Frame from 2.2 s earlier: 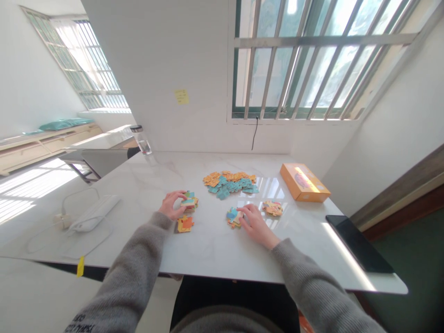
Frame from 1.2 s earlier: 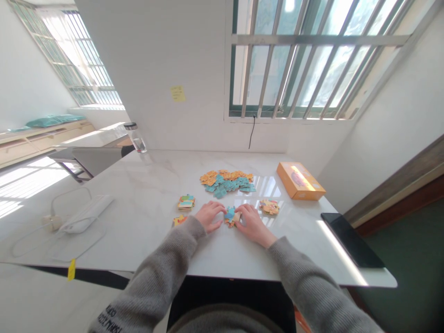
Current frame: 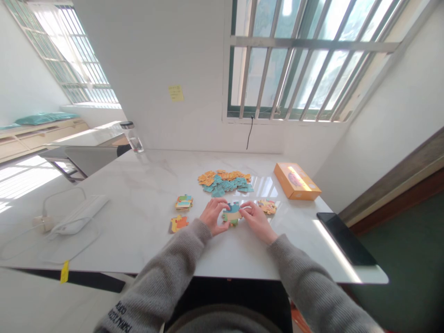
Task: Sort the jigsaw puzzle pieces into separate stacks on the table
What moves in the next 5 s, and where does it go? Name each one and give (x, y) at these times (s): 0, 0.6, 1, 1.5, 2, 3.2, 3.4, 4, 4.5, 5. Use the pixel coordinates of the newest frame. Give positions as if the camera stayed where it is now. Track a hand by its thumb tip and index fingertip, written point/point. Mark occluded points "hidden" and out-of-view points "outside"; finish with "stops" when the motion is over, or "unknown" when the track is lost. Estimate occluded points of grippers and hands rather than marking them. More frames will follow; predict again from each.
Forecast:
blue puzzle piece with cream edge: (232, 211) (214, 203) (183, 199) stops
bright green puzzle piece: (234, 222) (234, 222) (234, 222) (234, 222) (231, 217) (233, 214) (235, 212) (226, 213) (178, 222) (178, 223)
left hand: (225, 221)/(228, 211) (205, 212)/(206, 205) (177, 205)/(176, 199) (177, 205)/(178, 198) (225, 223)/(230, 211) (230, 222)/(234, 209) (228, 216)/(232, 209) (218, 222)/(220, 215) (169, 230)/(170, 226) (169, 232)/(171, 228)
right hand: (240, 209)/(241, 209) (244, 210)/(241, 208) (240, 216)/(235, 215) (235, 222)/(234, 217) (235, 223)/(234, 212) (240, 210)/(241, 208) (239, 213)/(238, 202) (244, 209)/(242, 203) (242, 213)/(238, 207) (234, 224)/(233, 209)

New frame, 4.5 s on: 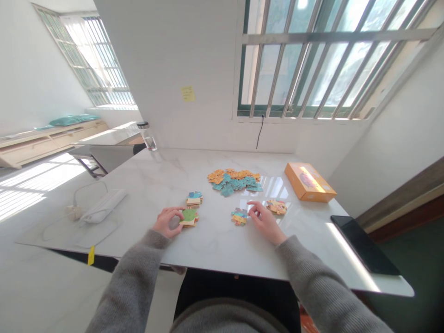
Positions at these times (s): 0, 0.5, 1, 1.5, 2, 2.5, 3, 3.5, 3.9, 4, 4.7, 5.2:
yellow, teal and gray puzzle piece: (239, 216) (239, 216) (239, 216) (241, 217) (242, 216) (243, 214) (195, 218) (190, 219) stops
left hand: (180, 224)/(181, 220) (181, 226)/(183, 222) (225, 226)/(230, 213) (232, 224)/(238, 213) (232, 221)/(238, 218) (237, 222)/(240, 213) (191, 224)/(193, 218) (182, 225)/(185, 221) (181, 226)/(185, 223) (180, 226)/(184, 223) (230, 227)/(236, 215) (230, 224)/(238, 213)
right hand: (251, 212)/(247, 206) (243, 222)/(242, 207) (246, 224)/(243, 205) (246, 224)/(243, 203) (247, 217)/(242, 203) (247, 211)/(245, 206) (250, 212)/(245, 205) (250, 212)/(245, 205) (250, 213)/(244, 206) (250, 213)/(245, 206) (245, 225)/(240, 207) (245, 225)/(241, 205)

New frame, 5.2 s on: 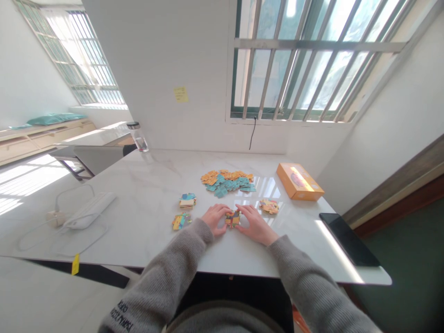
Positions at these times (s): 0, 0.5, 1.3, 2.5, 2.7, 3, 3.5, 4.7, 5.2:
orange multicolored puzzle piece: (232, 218) (236, 218) (236, 215) (188, 199) stops
olive green and cream puzzle piece: hidden hidden hidden (233, 217) (233, 217) (233, 217) (236, 217) (183, 217) (184, 223)
left hand: (224, 225)/(232, 214) (231, 226)/(234, 219) (226, 224)/(232, 217) (181, 205)/(184, 201) (180, 204)/(183, 200) (210, 210)/(213, 204) (229, 216)/(233, 211) (174, 226)/(179, 222) (185, 232)/(191, 213)
right hand: (238, 225)/(235, 206) (240, 215)/(238, 202) (240, 212)/(238, 204) (236, 222)/(234, 209) (237, 223)/(234, 207) (237, 224)/(233, 209) (240, 217)/(237, 210) (244, 212)/(240, 206) (243, 213)/(239, 206)

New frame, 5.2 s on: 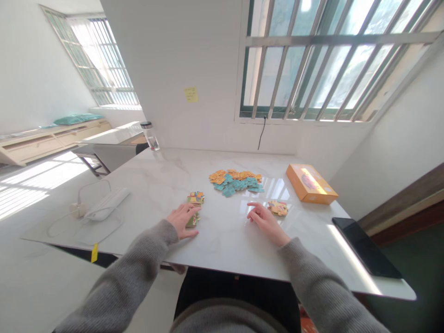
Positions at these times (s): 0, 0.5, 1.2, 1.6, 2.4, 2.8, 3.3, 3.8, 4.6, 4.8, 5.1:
red and green patterned puzzle piece: hidden hidden hidden hidden hidden hidden (237, 208) (225, 207) hidden hidden hidden
left hand: (194, 230)/(199, 211) (197, 224)/(199, 216) (236, 222)/(237, 217) (231, 214)/(234, 211) (224, 205)/(227, 203) (225, 207)/(225, 195) (236, 215)/(233, 197) (222, 207)/(223, 202) (228, 211)/(231, 206) stops
right hand: (251, 213)/(247, 207) (252, 214)/(247, 207) (251, 214)/(246, 208) (248, 198)/(240, 190) (233, 186)/(226, 181) (239, 183)/(235, 181) (239, 208)/(236, 203) (235, 199)/(234, 196) (253, 205)/(251, 206) (246, 206)/(246, 203) (240, 202)/(245, 202)

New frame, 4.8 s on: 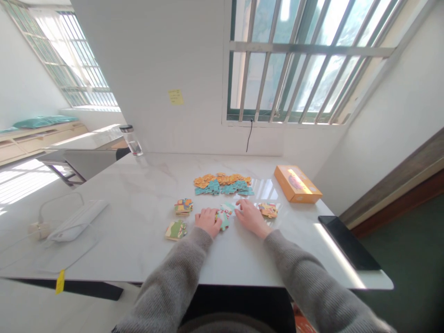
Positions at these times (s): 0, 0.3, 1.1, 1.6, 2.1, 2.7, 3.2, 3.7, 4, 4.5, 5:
mint puzzle piece with red marks: (228, 208) (231, 204) (234, 211) (233, 210) (232, 218) (179, 229) (177, 231) (183, 233) stops
left hand: (217, 218)/(219, 212) (219, 218)/(221, 212) (226, 220)/(229, 206) (226, 219)/(228, 209) (224, 225)/(226, 221) (168, 235)/(171, 234) (170, 242)/(178, 229) (176, 239)/(191, 229) (185, 242)/(193, 226) (194, 234)/(195, 220) (197, 225)/(196, 217)
right hand: (237, 210)/(237, 208) (231, 207)/(236, 206) (231, 214)/(231, 215) (236, 209)/(237, 207) (241, 206)/(239, 205) (237, 214)/(233, 209) stops

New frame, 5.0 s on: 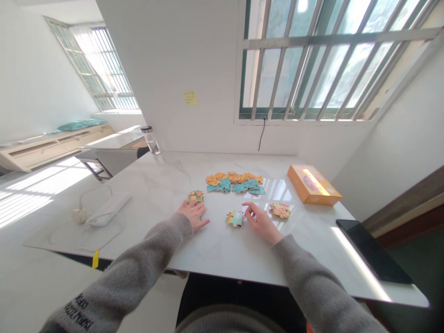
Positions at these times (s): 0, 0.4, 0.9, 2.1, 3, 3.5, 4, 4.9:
mint puzzle piece with red marks: (197, 226) (197, 226) hidden (190, 219) stops
mint puzzle piece with yellow pattern: (234, 218) (234, 218) (235, 218) (239, 240) (250, 245) (251, 245) (252, 244) (250, 238)
left hand: (208, 220)/(207, 213) (201, 234)/(205, 217) (207, 227)/(212, 214) (228, 218)/(230, 216) (243, 247)/(241, 238) (247, 252)/(246, 239) (247, 248)/(246, 244) (246, 247)/(248, 229)
right hand: (247, 213)/(242, 207) (241, 220)/(239, 207) (239, 225)/(237, 210) (239, 252)/(238, 237) (250, 257)/(249, 240) (255, 244)/(251, 238) (258, 246)/(248, 233) (252, 235)/(251, 231)

